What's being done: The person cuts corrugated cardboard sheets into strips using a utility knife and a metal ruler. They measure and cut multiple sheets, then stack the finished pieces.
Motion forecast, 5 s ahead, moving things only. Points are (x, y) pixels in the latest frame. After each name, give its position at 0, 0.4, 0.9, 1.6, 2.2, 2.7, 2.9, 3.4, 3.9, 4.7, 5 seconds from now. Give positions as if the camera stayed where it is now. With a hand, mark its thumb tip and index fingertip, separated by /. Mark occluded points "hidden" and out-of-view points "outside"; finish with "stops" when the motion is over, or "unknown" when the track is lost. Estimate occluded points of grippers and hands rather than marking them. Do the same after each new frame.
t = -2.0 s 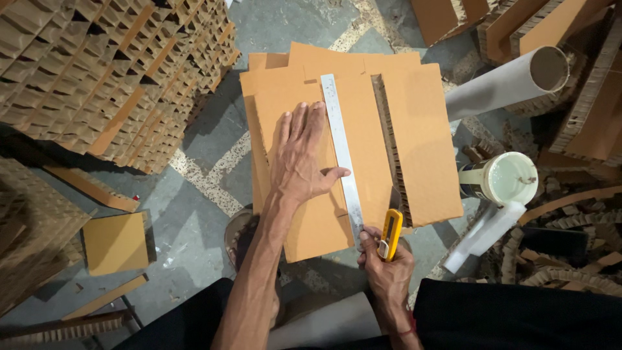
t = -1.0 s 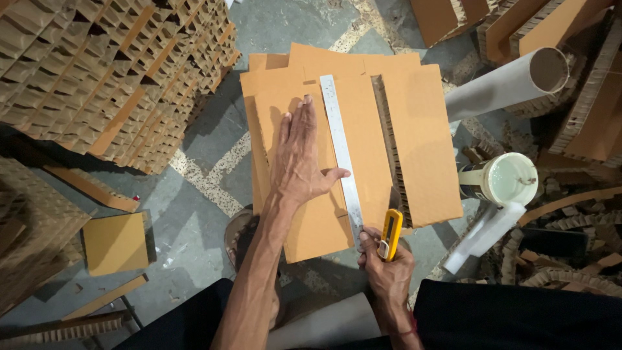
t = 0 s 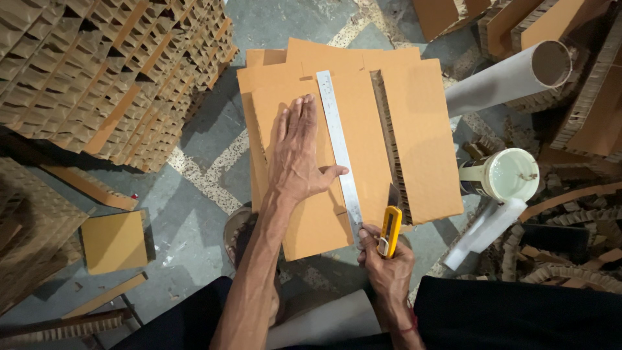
left hand: (345, 172)/(309, 99) (345, 173)/(324, 112) stops

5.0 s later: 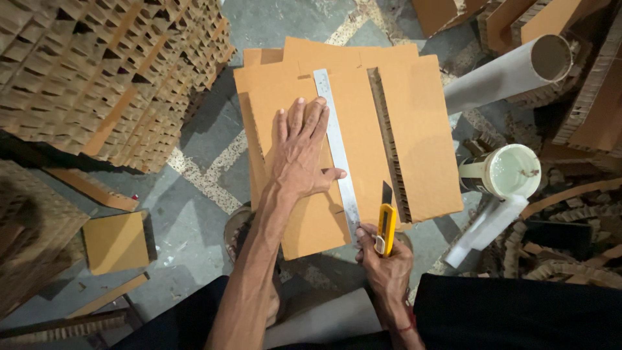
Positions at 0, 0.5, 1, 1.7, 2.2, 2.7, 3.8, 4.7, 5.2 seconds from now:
metal ruler: (338, 156) (339, 156) (338, 156) (338, 154) (339, 152) (337, 148) (335, 142) (336, 149) (339, 146)
yellow utility knife: (386, 226) (385, 226) (384, 227) (388, 224) (423, 177) (343, 103) (338, 102) (364, 213) (379, 281)
right hand: (360, 233)/(362, 227) (360, 233)/(363, 226) (360, 233)/(362, 225) (369, 234)/(372, 227) (414, 195)/(411, 187) (346, 128)/(352, 99) (345, 125)/(344, 99) (373, 251)/(374, 220) (386, 317)/(389, 284)

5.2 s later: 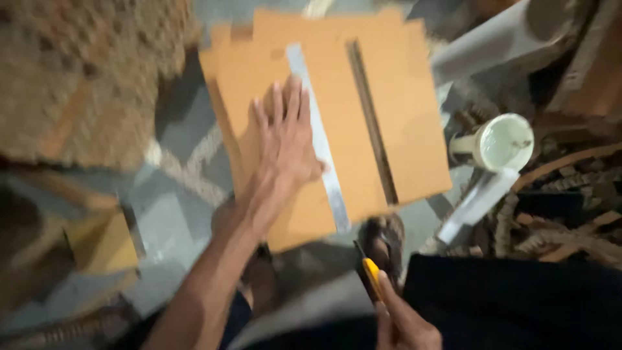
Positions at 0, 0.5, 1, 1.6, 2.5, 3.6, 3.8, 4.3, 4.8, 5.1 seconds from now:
metal ruler: (319, 139) (318, 146) (318, 146) (324, 146) (397, 112) (391, 105) stops
yellow utility knife: (371, 272) (363, 240) (364, 248) (366, 218) (451, 181) (313, 90) (307, 79) (304, 84) (330, 163) (341, 200)
left hand: (327, 173)/(300, 94) (324, 176)/(297, 99) (326, 177)/(297, 98) (332, 176)/(306, 98) (316, 133)/(303, 99) (312, 145)/(314, 127) (309, 157)/(311, 128) (334, 238)/(307, 173) (335, 233)/(310, 170) (337, 230)/(312, 171)
right hand: (380, 307)/(381, 275) (369, 270)/(372, 239) (374, 286)/(375, 253) (352, 233)/(373, 217) (422, 184)/(426, 188) (314, 105)/(313, 81) (311, 95)/(309, 79) (312, 98)/(306, 85) (334, 176)/(333, 152) (347, 219)/(345, 194)

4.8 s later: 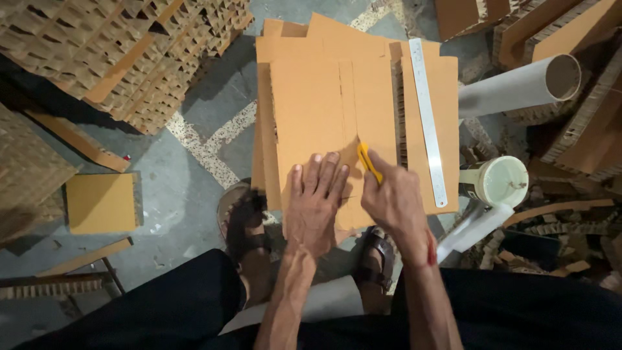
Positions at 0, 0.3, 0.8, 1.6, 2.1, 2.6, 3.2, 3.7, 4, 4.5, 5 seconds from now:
yellow utility knife: (367, 160) (372, 197) (369, 233) (367, 221) (362, 218) (379, 236) (356, 98) (358, 136) (358, 189) (356, 221) (354, 232)
left hand: (350, 230)/(343, 164) (352, 228)/(344, 165) (354, 228)/(346, 165) (355, 225)/(341, 153) (348, 226)/(343, 144) (348, 224)/(337, 141) (349, 226)/(337, 141) (351, 222)/(336, 141) (332, 186)/(336, 138) (345, 214)/(334, 138) (335, 230)/(334, 140)
right hand: (370, 173)/(371, 151) (374, 216)/(376, 193) (372, 258)/(375, 232) (367, 246)/(373, 220) (357, 243)/(368, 219) (372, 257)/(385, 225) (353, 112)/(362, 83) (356, 147)/(361, 126) (358, 205)/(362, 182) (356, 244)/(362, 217) (347, 250)/(361, 229)

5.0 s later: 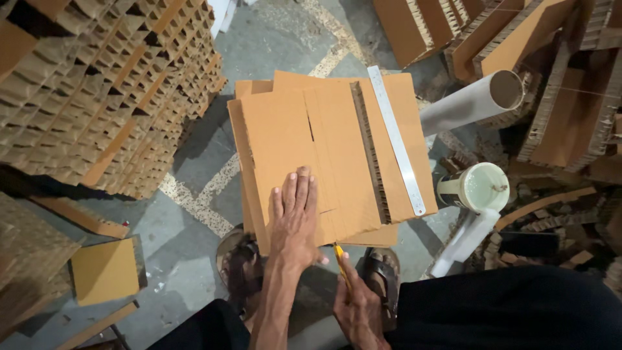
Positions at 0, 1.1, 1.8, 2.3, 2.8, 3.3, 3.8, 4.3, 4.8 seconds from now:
yellow utility knife: (341, 261) (327, 177) (338, 224) (344, 273) (347, 186) (313, 114) (310, 112) (310, 112) (395, 159)
left hand: (324, 261)/(308, 176) (318, 232)/(310, 177) (310, 229)/(309, 174) (310, 238)/(309, 177) (311, 232)/(308, 175) (308, 242)/(306, 178) (308, 232)/(306, 177) (307, 241)/(307, 179) (312, 242)/(307, 178)
right hand: (337, 279)/(347, 256) (329, 189)/(334, 165) (342, 240)/(342, 217) (347, 288)/(349, 264) (343, 196)/(353, 174) (314, 126)/(318, 107) (313, 125)/(315, 105) (318, 126)/(318, 110) (384, 175)/(395, 154)

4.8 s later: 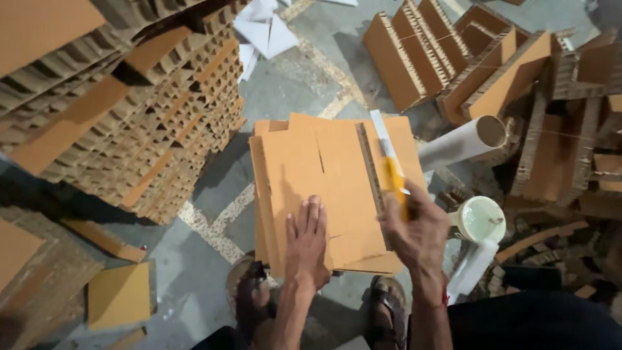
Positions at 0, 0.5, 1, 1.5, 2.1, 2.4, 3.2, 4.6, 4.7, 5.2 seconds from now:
metal ruler: (390, 157) (400, 172) (394, 181) (388, 178) (399, 159) stops
yellow utility knife: (396, 183) (437, 225) (448, 238) (417, 247) (416, 218) (416, 218) (416, 218) (416, 218) (416, 218) hidden
grooved honeycomb cardboard sheet: (343, 193) (343, 193) (330, 191) (287, 199) (292, 200) (303, 177) (347, 238) (350, 255) (360, 255) (366, 244)
left hand: (323, 264)/(319, 204) (330, 244)/(285, 198) (279, 225)/(248, 217) (219, 240)/(209, 235) (227, 250)/(218, 240) (240, 243)/(230, 230) (256, 251)/(244, 238) (266, 261)/(259, 259) (293, 280)/(277, 257) (395, 305)/(377, 276)
right hand: (388, 198)/(395, 181) (413, 226)/(433, 228) (426, 225)/(425, 230) (411, 223)/(408, 224) (413, 214)/(421, 207) (387, 239)/(369, 247) (436, 249)/(421, 236) (460, 241)/(432, 233) (468, 235)/(445, 227) (391, 277)/(395, 228)

